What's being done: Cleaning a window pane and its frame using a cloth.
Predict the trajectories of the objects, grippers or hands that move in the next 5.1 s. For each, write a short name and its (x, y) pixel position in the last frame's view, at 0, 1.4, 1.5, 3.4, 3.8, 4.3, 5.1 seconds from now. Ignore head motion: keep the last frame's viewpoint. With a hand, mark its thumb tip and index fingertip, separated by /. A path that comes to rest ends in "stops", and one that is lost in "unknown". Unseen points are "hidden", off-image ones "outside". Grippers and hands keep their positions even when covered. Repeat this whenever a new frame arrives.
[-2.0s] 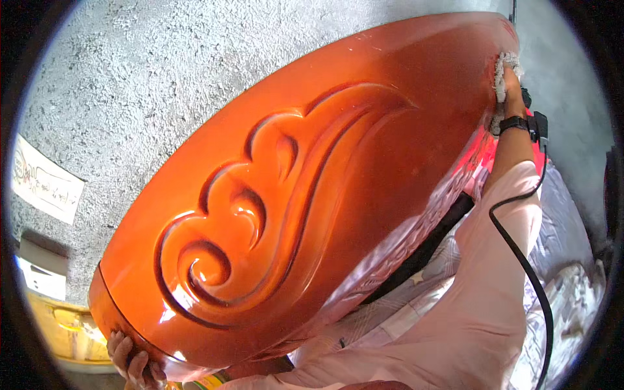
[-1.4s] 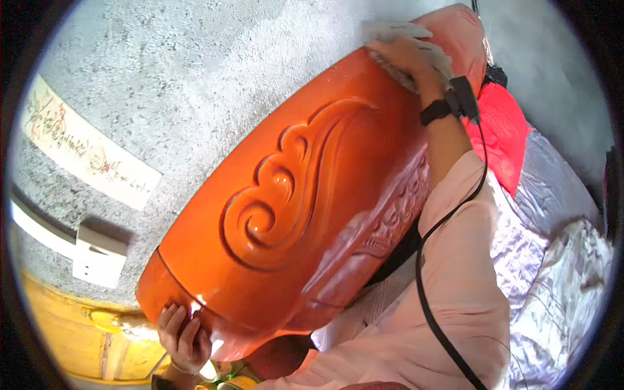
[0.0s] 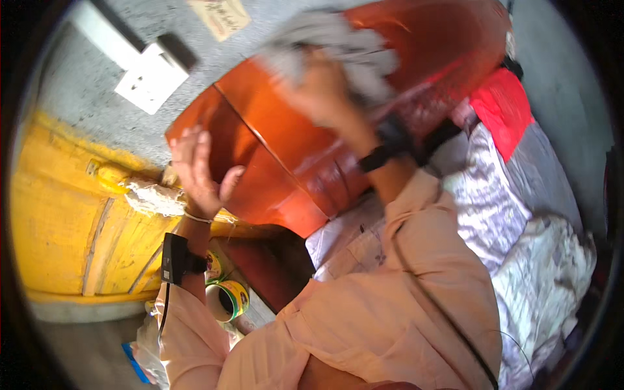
grey cleaning cloth: (331, 54) (269, 200) (272, 202) outside outside outside outside
left hand: (241, 164)/(205, 132) (268, 353)/(260, 351) (272, 359)/(265, 357) outside outside outside outside
right hand: (276, 81)/(303, 50) (256, 209)/(240, 208) (268, 206)/(247, 210) outside outside outside outside

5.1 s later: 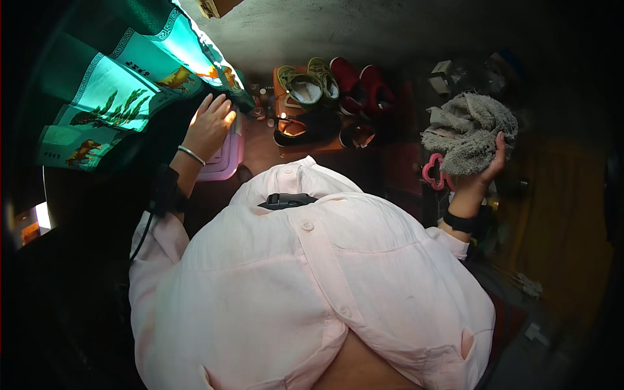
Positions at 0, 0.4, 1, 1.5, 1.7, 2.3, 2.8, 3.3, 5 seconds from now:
grey cleaning cloth: (468, 134) (455, 159) (450, 137) (429, 118) (426, 102) outside outside outside hidden
left hand: (227, 123)/(233, 113) (204, 35)/(208, 23) (27, 184)/(26, 181) unknown
right hand: (504, 135)/(486, 116) (506, 162)/(487, 139) (497, 138)/(473, 109) (470, 108)/(440, 79) (464, 94)/(442, 67) outside outside outside unknown

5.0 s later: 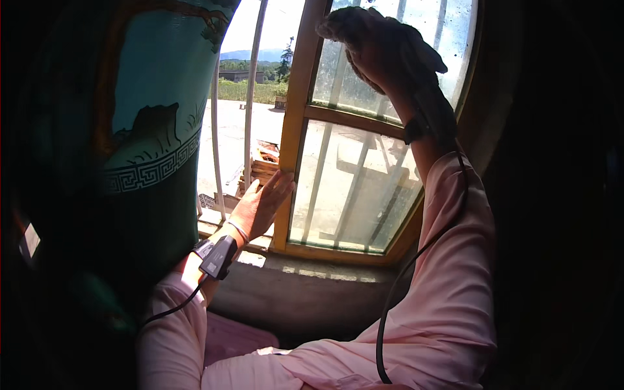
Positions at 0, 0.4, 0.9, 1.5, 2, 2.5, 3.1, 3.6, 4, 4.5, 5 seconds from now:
grey cleaning cloth: (380, 44) (356, 72) (438, 5) (417, 15) (367, 97) (401, 67) (407, 62) (445, 36) (435, 81) (345, 111) (375, 102)
left hand: (272, 210)/(288, 184) (266, 210)/(285, 184) (276, 207)/(296, 181) (273, 208)/(295, 184) (286, 205)/(287, 172) (284, 212)/(300, 179) (270, 212)/(292, 182) stops
right hand: (345, 48)/(342, 25) (326, 71)/(327, 48) outside (394, 4)/(392, 0) (357, 94)/(353, 71) (378, 49)/(375, 33) (380, 52)/(376, 44) (446, 2)/(439, 16) (422, 62)/(430, 62) (324, 101)/(323, 88) (355, 93)/(347, 80)

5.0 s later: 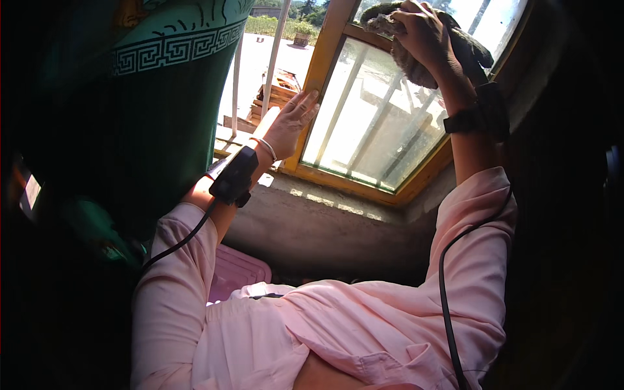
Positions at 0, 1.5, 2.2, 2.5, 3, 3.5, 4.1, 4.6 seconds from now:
grey cleaning cloth: (424, 41) (340, 127) (341, 140) (367, 94) (346, 139) (338, 174) (397, 121) (398, 159)
left hand: (292, 129)/(320, 102) (205, 329)/(201, 319) (199, 357)/(194, 349) (197, 364)/(193, 356) (190, 363)/(187, 355) (182, 247)/(193, 233) (326, 40)/(354, 13) (331, 42)/(345, 3)
right hand: (405, 27)/(399, 13) (321, 130)/(317, 120) (325, 132)/(321, 127) (341, 78)/(346, 68) (333, 139)/(330, 127) (328, 175)/(322, 168) (385, 111)/(385, 104) (397, 154)/(400, 145)

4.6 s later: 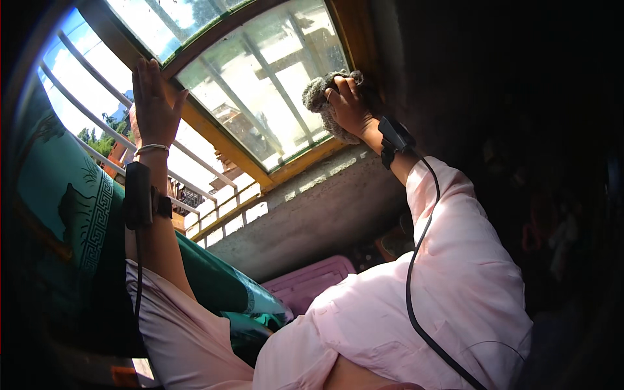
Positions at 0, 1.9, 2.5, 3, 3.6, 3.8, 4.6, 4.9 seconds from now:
grey cleaning cloth: (333, 99) (277, 119) (283, 117) (264, 103) (287, 54) (330, 94) (336, 61) (303, 22)
left hand: (184, 86)/(153, 58) (186, 108)/(153, 63) (187, 104)/(153, 62) (192, 97)/(157, 56) (186, 102)/(155, 61) (186, 100)/(155, 58) unknown
right hand: (329, 96)/(323, 88) (261, 138)/(246, 134) (264, 140)/(259, 140) (234, 126)/(225, 121) (277, 52)/(277, 38) (321, 96)/(320, 77) (323, 42)/(328, 28) outside

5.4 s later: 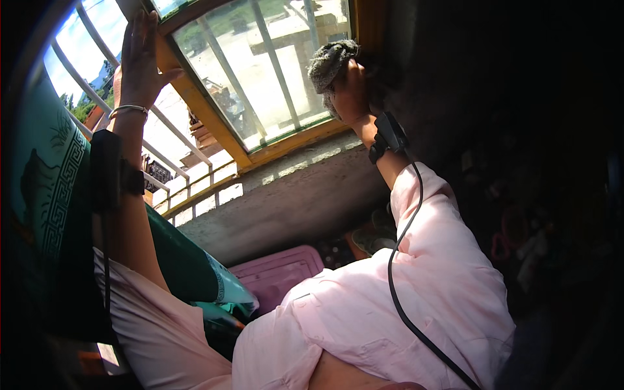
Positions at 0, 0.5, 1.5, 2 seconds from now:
grey cleaning cloth: (333, 70) (347, 77) (353, 108) (324, 112)
right hand: (335, 81)/(333, 70) (339, 78)/(348, 69) (331, 106)/(337, 99) (309, 102)/(323, 88)

